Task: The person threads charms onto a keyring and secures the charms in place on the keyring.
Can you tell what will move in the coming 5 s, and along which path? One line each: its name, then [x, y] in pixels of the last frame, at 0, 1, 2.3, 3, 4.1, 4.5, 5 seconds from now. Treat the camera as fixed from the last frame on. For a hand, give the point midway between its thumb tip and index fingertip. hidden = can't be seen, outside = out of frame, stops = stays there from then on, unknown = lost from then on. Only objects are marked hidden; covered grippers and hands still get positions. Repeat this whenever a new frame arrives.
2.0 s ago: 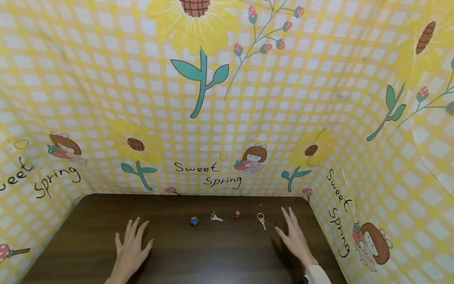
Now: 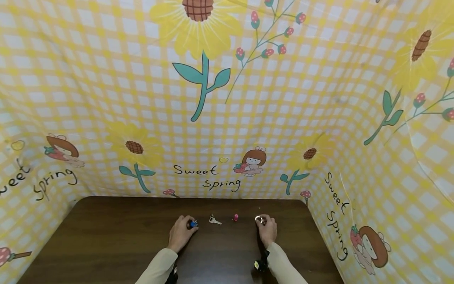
blue charm: [193, 224] [191, 225] hidden [193, 223] [205, 213] [209, 212] [212, 213]
gold keyring with clasp: [259, 221] [260, 224] [256, 220] [251, 216] [235, 208] [231, 206] [226, 207]
left hand: [190, 223] [187, 223] [186, 224] [188, 215] [197, 204] [199, 202] [204, 203]
right hand: [250, 217] [252, 218] [247, 215] [242, 210] [229, 204] [225, 204] [220, 204]

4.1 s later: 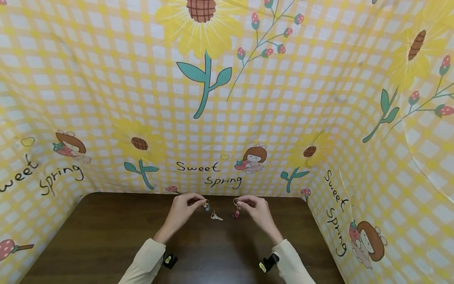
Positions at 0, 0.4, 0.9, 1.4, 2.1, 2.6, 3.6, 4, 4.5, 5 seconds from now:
blue charm: [207, 208] [210, 207] [213, 207] [215, 209] stops
gold keyring with clasp: [236, 204] [232, 202] [227, 202] [223, 203] [224, 205] [223, 205] stops
left hand: [199, 200] [201, 198] [206, 198] [209, 200] [210, 200] [210, 199] [211, 201] [210, 200] [210, 202] [211, 204]
right hand: [230, 200] [226, 200] [221, 200] [218, 200] [218, 202] [218, 202] [216, 202] stops

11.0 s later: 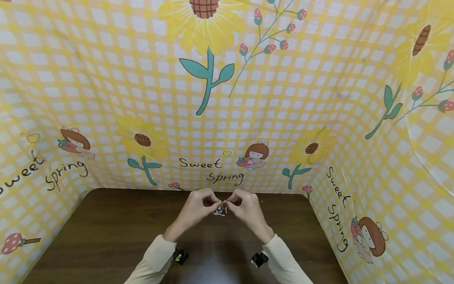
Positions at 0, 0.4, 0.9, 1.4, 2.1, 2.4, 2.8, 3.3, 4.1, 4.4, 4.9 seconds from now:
blue charm: [221, 211] [222, 210] [237, 210] [252, 216] [265, 225] stops
gold keyring with clasp: [225, 204] [227, 204] [238, 204] [254, 210] [269, 221] [272, 225] stops
left hand: [213, 203] [214, 205] [211, 206] [203, 207] [199, 211] [199, 212] [198, 213] [197, 212] [206, 209] [210, 207] [210, 209]
right hand: [220, 202] [222, 202] [233, 202] [248, 208] [263, 219] [266, 223] [270, 221] [254, 209] [229, 207] stops

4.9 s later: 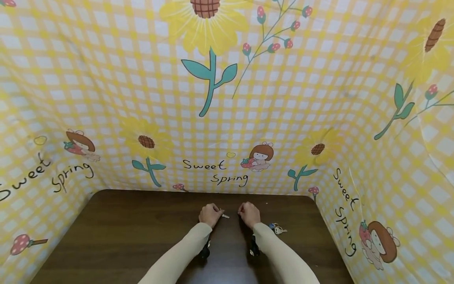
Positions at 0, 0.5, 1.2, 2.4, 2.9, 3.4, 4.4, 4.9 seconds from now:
pink charm: [240, 213] [240, 212] [241, 214] [237, 212] [234, 211] [232, 212] stops
left hand: [214, 210] [214, 210] [215, 205] [216, 207] [219, 208] [219, 208] [216, 201] [219, 202]
right hand: [231, 211] [232, 209] [233, 201] [227, 202] [226, 200] stops

